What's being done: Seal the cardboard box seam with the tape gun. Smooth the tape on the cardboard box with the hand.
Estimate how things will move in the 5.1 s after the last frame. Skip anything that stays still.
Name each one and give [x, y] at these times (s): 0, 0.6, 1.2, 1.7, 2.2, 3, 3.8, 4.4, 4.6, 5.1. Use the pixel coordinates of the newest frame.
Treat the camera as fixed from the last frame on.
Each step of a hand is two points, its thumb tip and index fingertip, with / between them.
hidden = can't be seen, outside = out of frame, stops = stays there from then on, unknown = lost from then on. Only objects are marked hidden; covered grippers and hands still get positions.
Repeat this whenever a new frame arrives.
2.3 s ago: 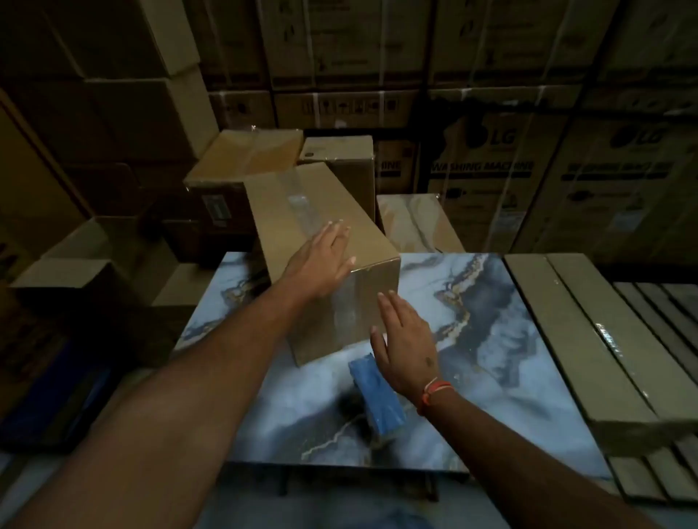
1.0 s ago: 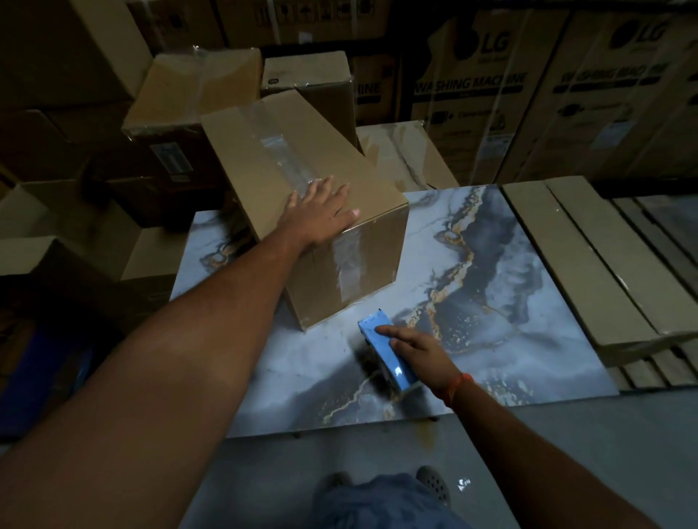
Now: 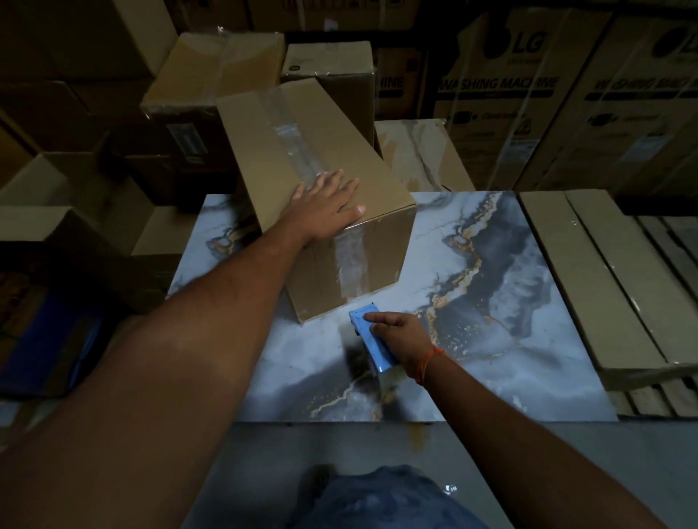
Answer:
blue tape dispenser with clear tape roll: [376, 342] [371, 335] [370, 333] [387, 339] [425, 329] [444, 322] [458, 331] [442, 329] stops
right hand: [375, 328]/[368, 319] [359, 313]/[360, 313] [358, 304]/[365, 308] [388, 326]/[381, 318] [418, 334]/[415, 318] [436, 332]/[422, 322] [420, 298]/[414, 281] [369, 293]/[364, 268] [363, 298]/[359, 283] [362, 296]/[361, 296]

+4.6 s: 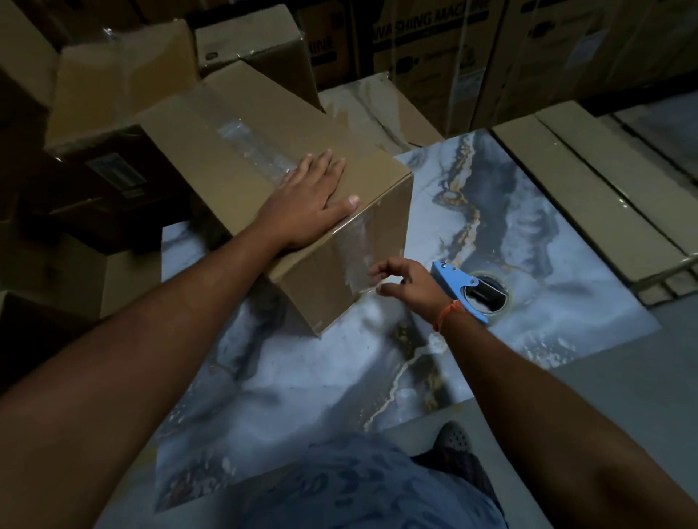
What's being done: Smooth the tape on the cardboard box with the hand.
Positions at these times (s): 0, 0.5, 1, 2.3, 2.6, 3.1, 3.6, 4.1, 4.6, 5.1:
left hand: [353, 196]/[340, 156] [354, 196]/[341, 156] [354, 195]/[341, 156] [353, 193]/[341, 155] [338, 194]/[346, 161] [298, 157]/[283, 124] [327, 182]/[308, 144] [372, 227]/[385, 171] [437, 276]/[446, 251] [478, 289]/[473, 273]
right hand: [380, 290]/[370, 276] [378, 288]/[378, 288] [357, 286]/[362, 285] [314, 263]/[357, 240] [299, 260]/[340, 221] [307, 267]/[335, 225] [325, 259]/[364, 240] [336, 271]/[363, 254] [464, 324]/[470, 299] [485, 310]/[492, 295]

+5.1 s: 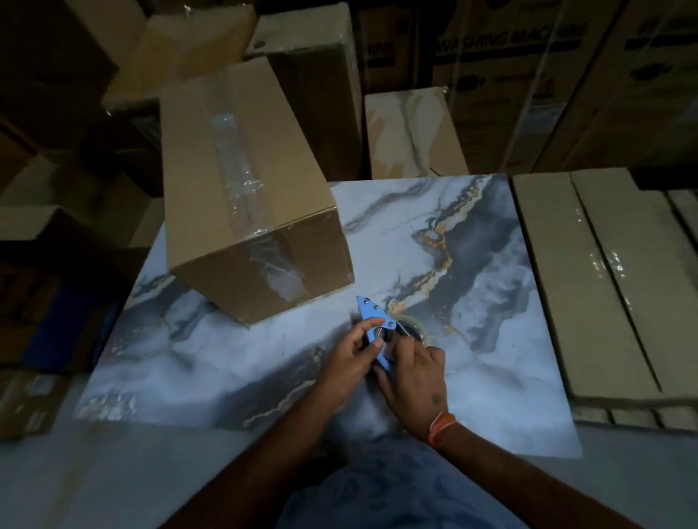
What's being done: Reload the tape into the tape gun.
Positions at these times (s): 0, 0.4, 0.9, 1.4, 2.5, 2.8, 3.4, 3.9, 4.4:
blue tape dispenser with clear tape roll: [383, 332] [366, 320] [382, 321] [374, 317] [374, 319] [368, 332] [408, 335] [424, 336] [410, 340]
left hand: [382, 341]/[386, 324] [366, 332]/[372, 313] [374, 331]/[389, 314] [368, 335]/[384, 321] [360, 343]/[382, 338] [351, 356]/[376, 352] [398, 361]/[423, 350] [425, 351]/[438, 337] [424, 304]/[435, 289]
right hand: [380, 364]/[393, 352] [395, 347]/[393, 336] [395, 274]/[395, 301] [398, 289]/[398, 299] [464, 282]/[462, 292] [497, 280]/[497, 292] [517, 286]/[518, 299] [505, 304]/[503, 309] [463, 308]/[461, 309]

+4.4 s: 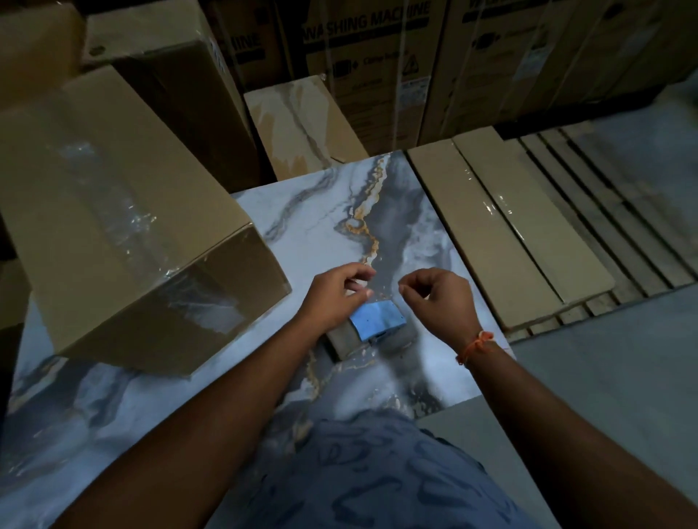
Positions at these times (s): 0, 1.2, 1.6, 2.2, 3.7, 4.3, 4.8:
blue tape dispenser with clear tape roll: [365, 327] [365, 327] [365, 327] [365, 327] [363, 330] [370, 317] [382, 301]
left hand: [367, 293]/[373, 275] [374, 291]/[375, 294] [375, 293]/[375, 296] [376, 299]/[369, 300] [362, 315]/[372, 316] [364, 310]/[375, 304] [369, 306]/[380, 296]
right hand: [404, 286]/[402, 287] [394, 307]/[391, 312] [387, 312]/[385, 312] [387, 317]/[380, 322] [385, 325]/[384, 321] [378, 324]/[381, 316] [379, 320]/[384, 310]

